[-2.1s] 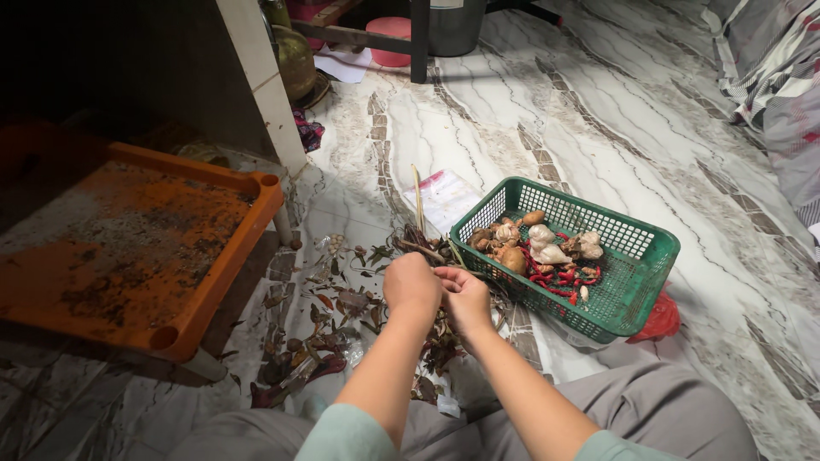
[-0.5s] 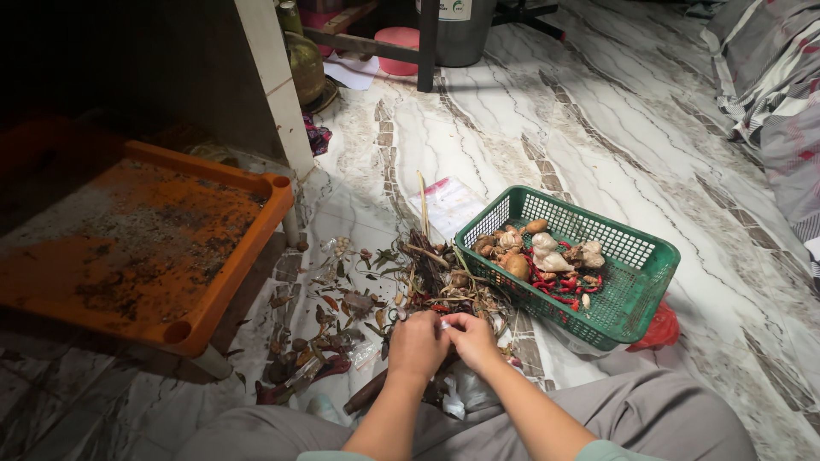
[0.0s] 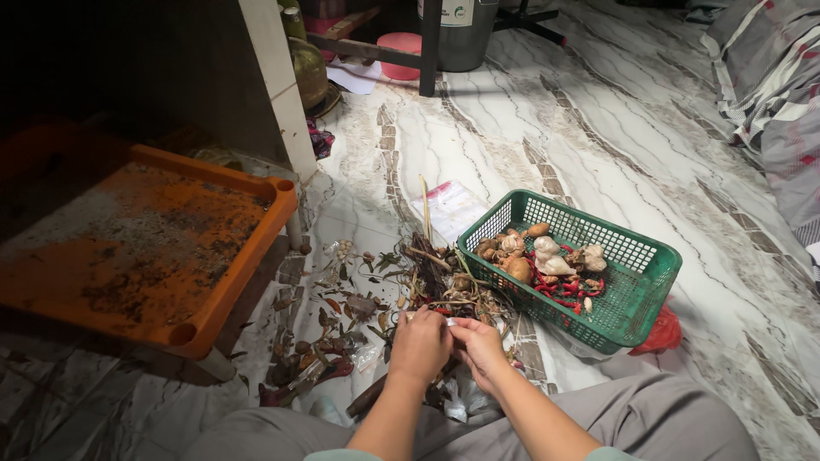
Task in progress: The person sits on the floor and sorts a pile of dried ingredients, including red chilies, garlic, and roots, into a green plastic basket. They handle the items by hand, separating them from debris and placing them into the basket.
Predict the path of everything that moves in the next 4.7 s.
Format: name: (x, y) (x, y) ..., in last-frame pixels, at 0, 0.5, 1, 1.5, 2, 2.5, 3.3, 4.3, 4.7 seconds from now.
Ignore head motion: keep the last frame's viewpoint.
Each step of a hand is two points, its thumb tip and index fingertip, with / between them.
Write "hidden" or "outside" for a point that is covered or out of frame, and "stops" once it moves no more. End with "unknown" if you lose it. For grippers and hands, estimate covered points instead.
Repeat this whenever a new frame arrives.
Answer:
clear bag of pale candlenuts: hidden hidden (446, 370) (455, 358) (436, 267) (460, 408) (458, 354) (453, 361) (463, 323)
left hand: (446, 328)/(440, 324) (446, 324)/(439, 325) (435, 337)/(431, 333) (438, 317)/(432, 333) (457, 298)/(452, 306) (470, 386)/(475, 373) (442, 323)/(438, 321) (452, 331)/(443, 330) (456, 317)/(450, 303)
right hand: (452, 326)/(447, 322) (449, 329)/(450, 318) (442, 349)/(444, 343) (460, 342)/(465, 347) (462, 278)/(456, 277) (492, 403)/(485, 398) (449, 324)/(447, 316) (455, 328)/(453, 325) (476, 305)/(470, 312)

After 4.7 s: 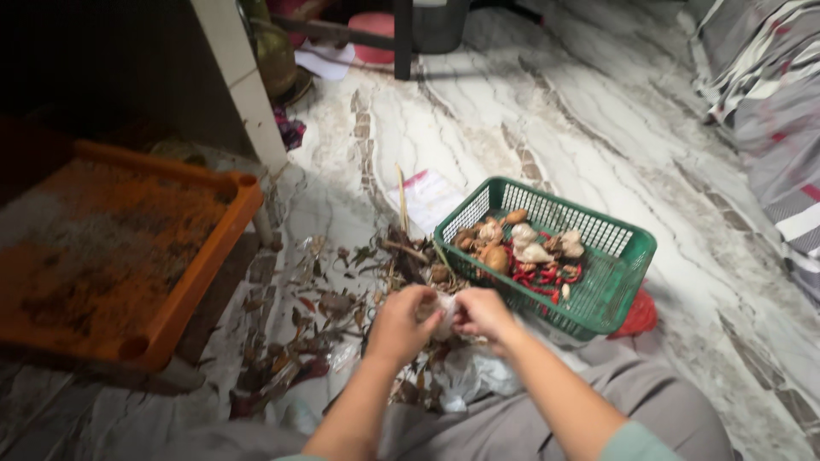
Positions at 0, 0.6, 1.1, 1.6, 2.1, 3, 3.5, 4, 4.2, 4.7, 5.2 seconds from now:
clear bag of pale candlenuts: (445, 316) (539, 274) (551, 285) stops
bundle of dark dried roots: (406, 260) (406, 260) (406, 260) (406, 260) hidden hidden hidden (362, 305) (373, 281) (407, 285) (506, 235)
dried lemongrass stalk: hidden (407, 246) (407, 246) (374, 279) (388, 279) (394, 279) (364, 290) (365, 276) hidden hidden hidden
pile of dried leaves, peels and chilies: (378, 301) (378, 301) (378, 301) (378, 301) (376, 300) (388, 325) stops
left hand: (438, 312)/(430, 297) (341, 320)/(340, 310) (349, 316)/(359, 305) (347, 302)/(350, 280) (363, 312)/(373, 274) (370, 311)/(375, 278) (327, 261)/(337, 266) (345, 281)/(351, 294) (365, 293)/(362, 309) (411, 275)/(403, 281) (518, 211)/(505, 226)
right hand: (460, 296)/(454, 304) (540, 281)/(556, 282) (427, 297)/(430, 268) (406, 284)/(402, 273) (411, 313)/(404, 295) (436, 282)/(423, 279) (410, 269)/(408, 265) (369, 324)/(382, 313) (374, 303)/(377, 308) (411, 332)/(413, 319) (478, 302)/(482, 286)

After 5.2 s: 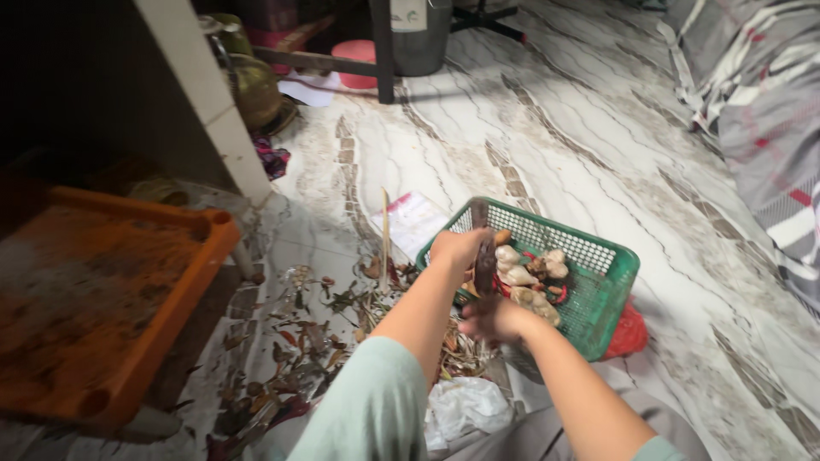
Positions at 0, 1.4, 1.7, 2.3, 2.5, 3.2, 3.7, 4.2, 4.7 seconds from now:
bundle of dark dried roots: (483, 256) (502, 251) stops
small clear packet of white seeds: (300, 277) (300, 277) (293, 275) (315, 297) (322, 305) (351, 336) (368, 348) (404, 338) (402, 330)
pile of dried leaves, peels and chilies: (359, 339) (318, 331) (309, 336) (309, 337) (315, 336) (363, 389) stops
left hand: (490, 233)/(480, 248) (296, 321)/(282, 306) (303, 321)/(305, 319) (251, 326)/(241, 309) (256, 326)/(251, 322) (344, 351)/(350, 337) (359, 364)/(358, 357) (369, 361)/(379, 348) (372, 349)/(377, 343)
right hand: (458, 326)/(463, 309) (321, 279)/(320, 260) (291, 294)/(277, 280) (324, 280)/(331, 282) (325, 304)/(315, 293) (348, 349)/(346, 337) (419, 348)/(410, 334) (399, 330)/(393, 308) (395, 316)/(392, 294)

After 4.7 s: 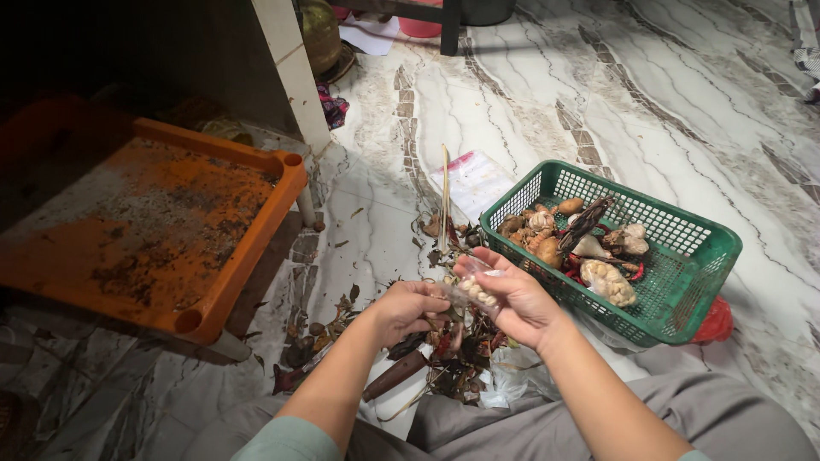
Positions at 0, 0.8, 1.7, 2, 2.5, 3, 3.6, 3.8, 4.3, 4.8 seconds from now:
small clear packet of white seeds: (475, 291) (455, 305) (456, 242) (536, 197) (530, 230) stops
pile of dried leaves, peels and chilies: (448, 339) (448, 339) (448, 339) (448, 339) (445, 314) (436, 310) (450, 331) (449, 337) (438, 337) (437, 339)
left hand: (446, 305)/(449, 300) (451, 315)/(452, 294) (439, 285)/(450, 283) (381, 269)/(383, 266) (403, 346)/(384, 290) (402, 290)/(385, 265) (410, 328)/(428, 312) (429, 301)/(433, 286) (435, 292)/(438, 284) (425, 287)/(433, 277)
right hand: (479, 275)/(475, 252) (458, 291)/(460, 294) (457, 222)/(458, 222) (529, 183)/(531, 184) (456, 238)/(456, 226) (442, 256)/(437, 240) (501, 333)/(504, 325) (465, 313)/(461, 297) (449, 298)/(442, 279) (464, 315)/(446, 288)

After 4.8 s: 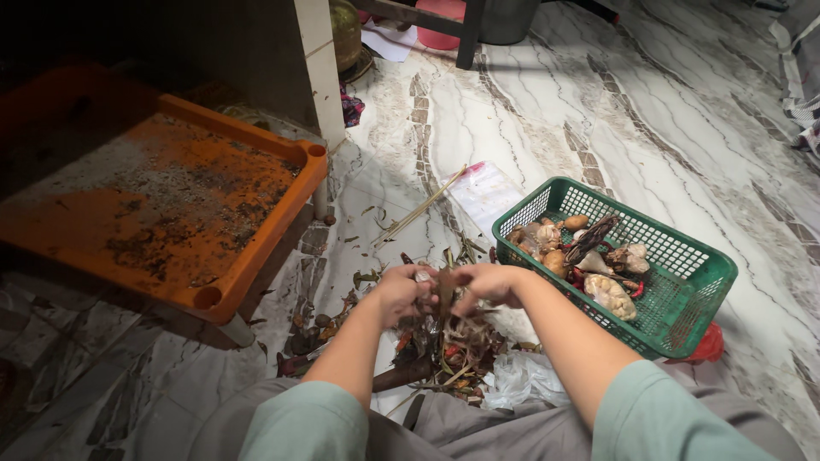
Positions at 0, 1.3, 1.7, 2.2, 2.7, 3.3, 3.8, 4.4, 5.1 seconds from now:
thin cinnamon stick: (445, 289) (441, 261) (525, 200) (544, 219) stops
pile of dried leaves, peels and chilies: (448, 339) (448, 339) (448, 339) (441, 330) (439, 320) (442, 326) (444, 323) (442, 326) (437, 323)
left hand: (429, 285)/(437, 276) (427, 243)/(412, 230) (421, 282)/(419, 256) (415, 326)/(419, 304) (376, 259)/(380, 250) (403, 318)/(404, 295) (413, 283)/(410, 280) (411, 274)/(407, 253) (405, 259)/(401, 258)
right hand: (465, 315)/(449, 288) (441, 270)/(440, 265) (508, 210)/(493, 218) (467, 341)/(452, 319) (452, 263)/(447, 252) (450, 268)/(439, 261) (436, 264)/(435, 257) (430, 272)/(427, 267) (443, 274)/(439, 271)

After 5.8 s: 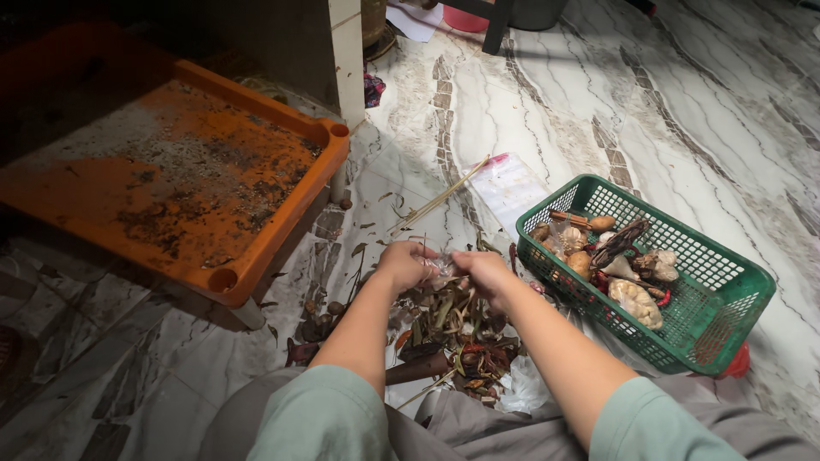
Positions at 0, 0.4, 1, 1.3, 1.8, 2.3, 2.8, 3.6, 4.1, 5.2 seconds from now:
small clear packet of dark spice: (442, 268) (489, 217) (510, 261) (535, 315) (508, 332) (499, 335) (498, 331) (600, 225) (600, 225) hidden
small clear spice sachet: hidden hidden hidden hidden (408, 316) (464, 304) (475, 296) (569, 235) (569, 235) hidden
pile of dried leaves, peels and chilies: (455, 323) (455, 323) (462, 320) (470, 316) (475, 317) (475, 317) (475, 317) (466, 302) (463, 298) (459, 298)
left hand: (437, 272)/(436, 260) (391, 246)/(390, 238) (410, 313)/(402, 304) (453, 298)/(453, 295) (414, 316)/(392, 303) (456, 305)/(455, 296) (477, 316)/(473, 296) (479, 366)/(475, 342) (477, 353)/(476, 333) (588, 248)/(592, 257)
right hand: (455, 253)/(448, 258) (509, 211)/(498, 213) (523, 246)/(508, 250) (528, 288)/(524, 300) (493, 319)/(492, 312) (498, 311)/(485, 307) (492, 309)/(482, 308) (517, 300)/(510, 289) (492, 335)/(497, 320) (600, 262)/(594, 251)

